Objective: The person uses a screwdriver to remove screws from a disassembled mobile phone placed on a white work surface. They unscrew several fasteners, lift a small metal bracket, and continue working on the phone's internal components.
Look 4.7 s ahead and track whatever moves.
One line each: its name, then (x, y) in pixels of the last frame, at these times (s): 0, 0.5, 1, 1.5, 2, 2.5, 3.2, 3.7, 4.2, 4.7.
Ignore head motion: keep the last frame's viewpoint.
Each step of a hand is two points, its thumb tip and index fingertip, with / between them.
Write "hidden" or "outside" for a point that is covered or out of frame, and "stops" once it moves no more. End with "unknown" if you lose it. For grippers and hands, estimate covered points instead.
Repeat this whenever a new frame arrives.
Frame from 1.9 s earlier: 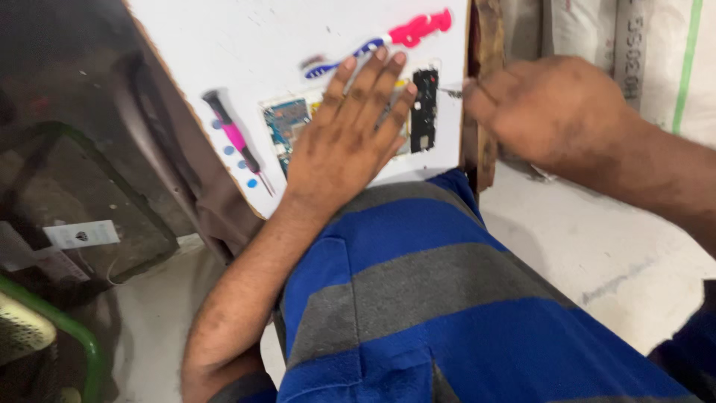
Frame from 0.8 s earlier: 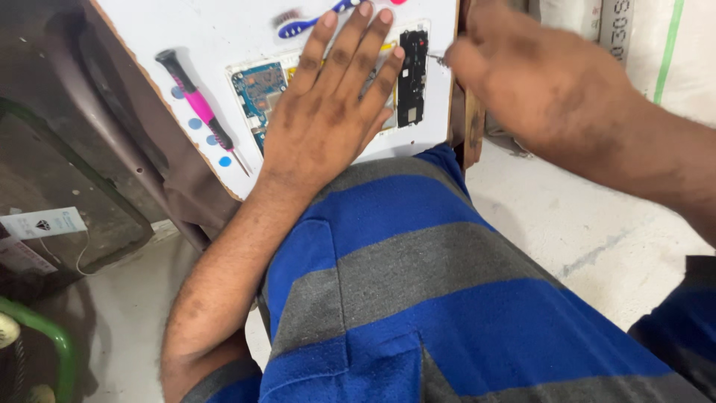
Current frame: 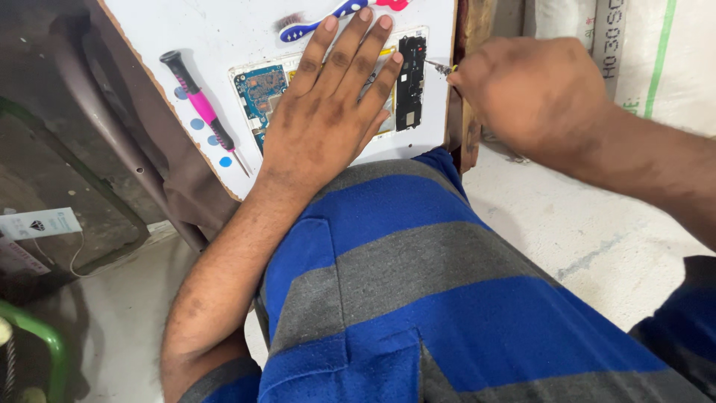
small yellow screwdriver: (450, 69) (450, 62) (445, 63) (465, 70) (452, 39) hidden hidden hidden (423, 35) (427, 41)
left hand: (382, 115)/(388, 56) (381, 112)/(384, 57) (379, 110)/(384, 58) (383, 116)/(398, 66) (399, 127)/(409, 75) (410, 129)/(418, 78) (411, 135)/(417, 85) (407, 127)/(413, 76) (377, 113)/(383, 57) (381, 115)/(381, 60)
right hand: (457, 85)/(484, 80) (465, 88)/(500, 85) (451, 81)/(479, 63) (478, 86)/(500, 68) (467, 72)/(471, 57) (478, 84)/(470, 75) (464, 105)/(459, 95) (481, 86)/(454, 66) (436, 46)/(419, 33) (435, 41)/(437, 27)

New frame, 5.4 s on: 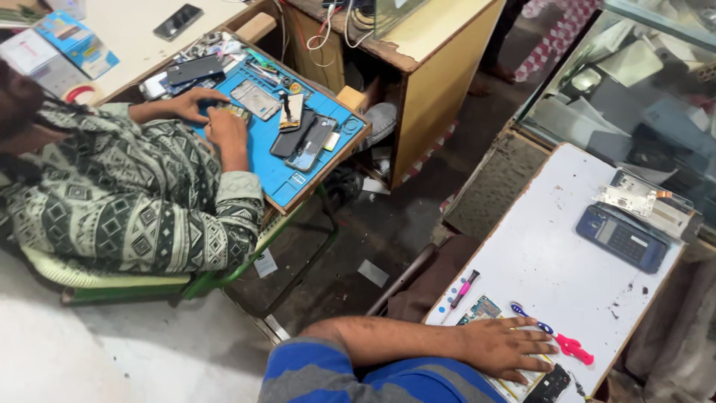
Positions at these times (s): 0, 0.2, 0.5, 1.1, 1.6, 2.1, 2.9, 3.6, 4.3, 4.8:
small yellow screwdriver: (584, 395) (586, 391) (578, 393) outside outside outside (661, 399) outside outside outside
white work board: (562, 285) (562, 285) (562, 285) (562, 285) (562, 285) (562, 285) (587, 316) (685, 310) (683, 339) (674, 332)
left hand: (523, 385)/(553, 369) (522, 387)/(552, 372) (524, 384)/(545, 369) (542, 381)/(549, 371) (501, 322)/(504, 311) (471, 273)/(469, 267) (477, 285)/(481, 270) (593, 253)/(600, 249) (636, 262)/(645, 261) (639, 263)/(645, 263)
right hand: (564, 380)/(572, 371) (565, 377)/(574, 366) (581, 397)/(593, 379) outside/(564, 401) outside outside (657, 374)/(651, 362) outside outside outside

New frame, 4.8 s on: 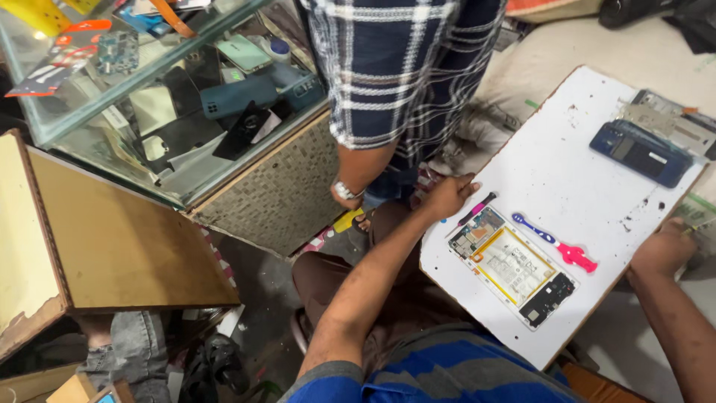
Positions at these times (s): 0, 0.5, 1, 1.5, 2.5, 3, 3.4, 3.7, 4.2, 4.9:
small yellow screwdriver: (684, 227) (665, 214) (673, 215) (659, 219) (610, 192) (577, 185) (552, 171) (528, 168) (501, 172) (489, 183)
white work board: (568, 207) (546, 197) (549, 197) (542, 202) (515, 202) (494, 214) (480, 207) (460, 216) (431, 220) (426, 216)
left hand: (483, 183)/(480, 173) (457, 189)/(460, 177) (460, 190)/(463, 177) (459, 197)/(461, 186) (438, 227)/(430, 213) (421, 249)/(412, 234) (407, 258)/(397, 245) (393, 275)/(381, 263) (383, 290)/(370, 282) (386, 295)/(373, 283)
right hand: (676, 221)/(656, 223) (651, 204)/(636, 205) (654, 207)/(633, 206) (642, 208)/(622, 209) (591, 187)/(576, 185) (560, 182)/(547, 182) (538, 167)/(528, 156) (512, 164)/(503, 152) (481, 177)/(468, 163) (477, 183)/(470, 167)

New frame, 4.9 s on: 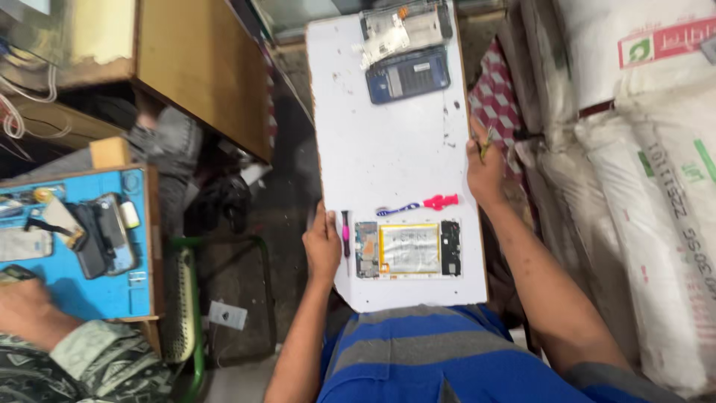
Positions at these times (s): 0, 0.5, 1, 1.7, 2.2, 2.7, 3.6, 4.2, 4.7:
small yellow screwdriver: (483, 149) (477, 141) (484, 148) (483, 157) (482, 155) (483, 155) (485, 153) (471, 144) (472, 136)
white work board: (397, 154) (399, 162) (405, 166) (407, 175) (404, 173) (405, 171) (404, 170) (394, 170) (389, 162)
left hand: (331, 212)/(325, 197) (337, 211)/(331, 197) (342, 218)/(334, 205) (340, 215)/(337, 207) (338, 215)/(335, 206) (339, 213)/(335, 205) (338, 213)/(336, 202) (330, 217)/(327, 206) (327, 213)/(313, 200)

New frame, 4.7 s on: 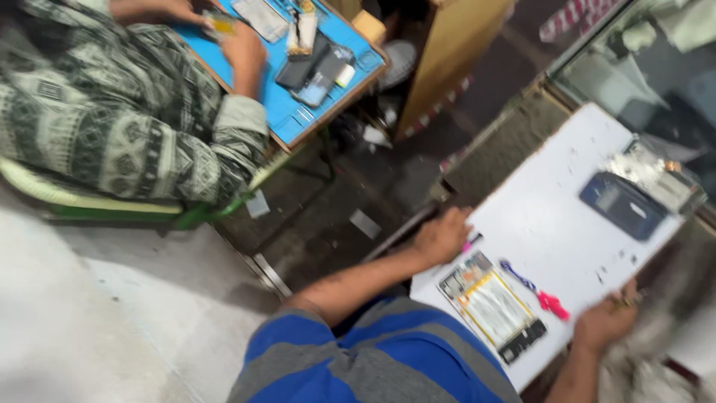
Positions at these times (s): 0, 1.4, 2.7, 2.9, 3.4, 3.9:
small yellow screwdriver: (626, 301) (643, 317) (640, 325) (637, 322) (649, 322) (646, 318)
white work board: (548, 249) (562, 264) (558, 268) stops
left hand: (472, 229)/(469, 211) (482, 245)/(481, 224) (199, 157)/(190, 157) (215, 170)/(228, 172) (466, 130)/(473, 128) (438, 247)/(425, 239)
right hand: (618, 304)/(625, 289) (638, 305)/(651, 294) (629, 312)/(638, 296) (631, 311)/(642, 299) (641, 309)/(653, 297) (639, 308)/(651, 298)

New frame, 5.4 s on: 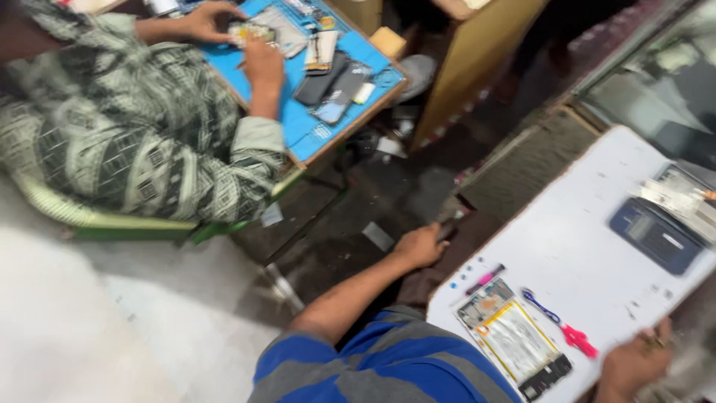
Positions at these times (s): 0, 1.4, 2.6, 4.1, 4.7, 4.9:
small yellow screwdriver: (656, 343) (649, 344) (646, 348) (647, 356) stops
white work board: (576, 274) (567, 277) (562, 287) stops
right hand: (640, 326)/(654, 309) (638, 333)/(650, 323) (648, 337)/(655, 320) (645, 341)/(657, 333) stops

